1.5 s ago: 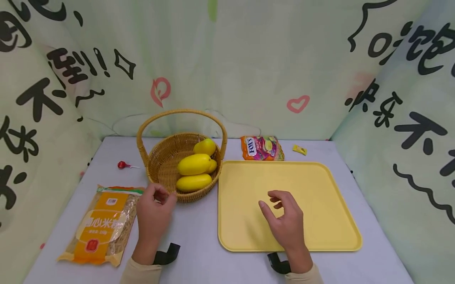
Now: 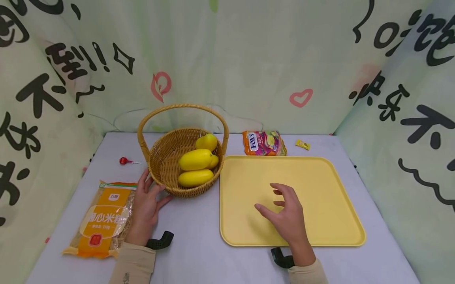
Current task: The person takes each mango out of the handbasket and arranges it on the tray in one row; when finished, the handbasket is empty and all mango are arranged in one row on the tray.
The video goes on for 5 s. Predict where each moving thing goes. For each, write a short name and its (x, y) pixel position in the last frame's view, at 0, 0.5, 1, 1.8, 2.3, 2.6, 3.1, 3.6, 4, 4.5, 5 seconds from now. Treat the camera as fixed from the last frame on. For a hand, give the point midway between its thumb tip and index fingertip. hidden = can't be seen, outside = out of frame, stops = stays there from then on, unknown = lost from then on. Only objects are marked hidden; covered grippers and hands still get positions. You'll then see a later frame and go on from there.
yellow mango: (196, 159) (196, 159) (196, 159) (196, 159) (191, 161) (189, 162) (190, 162) (191, 160) (201, 156) (232, 161) (253, 170)
right hand: (269, 194) (258, 190) (231, 179) (201, 162) (192, 161) (191, 162) (193, 162) (195, 159) (207, 156) (238, 159) (259, 165)

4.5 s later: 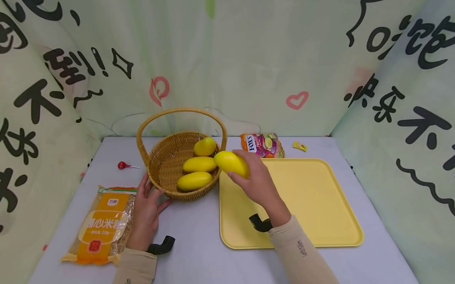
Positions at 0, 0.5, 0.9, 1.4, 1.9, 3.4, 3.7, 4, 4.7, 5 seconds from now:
yellow mango: (231, 163) (252, 172) (253, 179) (250, 182) (247, 185) (241, 195) stops
right hand: (237, 161) (258, 167) (259, 172) (256, 176) (254, 178) (247, 187) stops

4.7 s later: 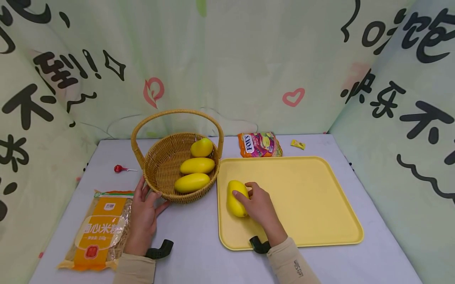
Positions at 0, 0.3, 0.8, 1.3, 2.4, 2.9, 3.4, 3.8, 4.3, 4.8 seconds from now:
yellow mango: (237, 198) (238, 198) (235, 213) stops
yellow mango: (192, 183) (192, 183) (192, 183) (192, 183) (192, 183) (187, 183) (185, 185) stops
right hand: (245, 188) (246, 187) (250, 186) (257, 186) (208, 179) (194, 179) (191, 181) (190, 182) stops

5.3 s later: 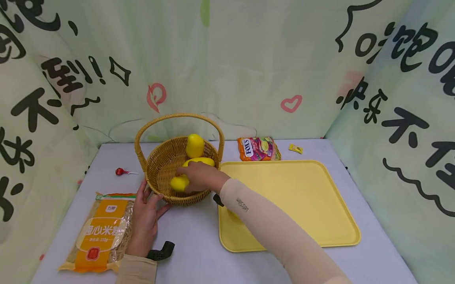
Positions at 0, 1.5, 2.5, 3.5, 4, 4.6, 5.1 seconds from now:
yellow mango: (182, 183) (218, 177) (243, 191) (258, 190) (260, 191) (261, 195) (259, 198)
right hand: (188, 182) (223, 174) (247, 187) (264, 182) (266, 183) (267, 187) (265, 189)

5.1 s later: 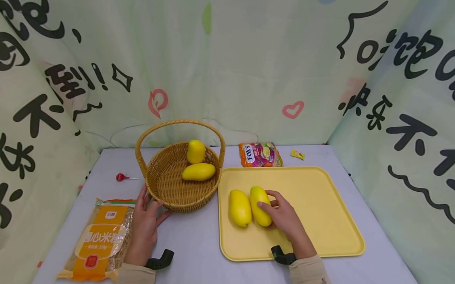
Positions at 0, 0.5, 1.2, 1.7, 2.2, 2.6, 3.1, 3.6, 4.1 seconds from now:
yellow mango: (260, 206) (260, 207) (262, 206) (264, 204) (266, 198) stops
right hand: (266, 196) (267, 197) (269, 197) (273, 197) (279, 195) (275, 190) (233, 184) (207, 175) (195, 174)

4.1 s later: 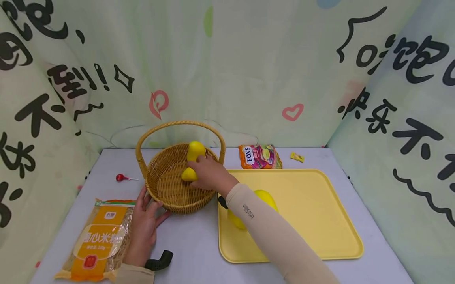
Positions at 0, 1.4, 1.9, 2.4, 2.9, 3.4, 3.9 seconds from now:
yellow mango: (191, 174) (192, 183) (190, 183) (188, 176) (200, 178) (227, 186) (248, 202)
right hand: (195, 175) (198, 180) (195, 180) (194, 175) (204, 176) (230, 183) (250, 194)

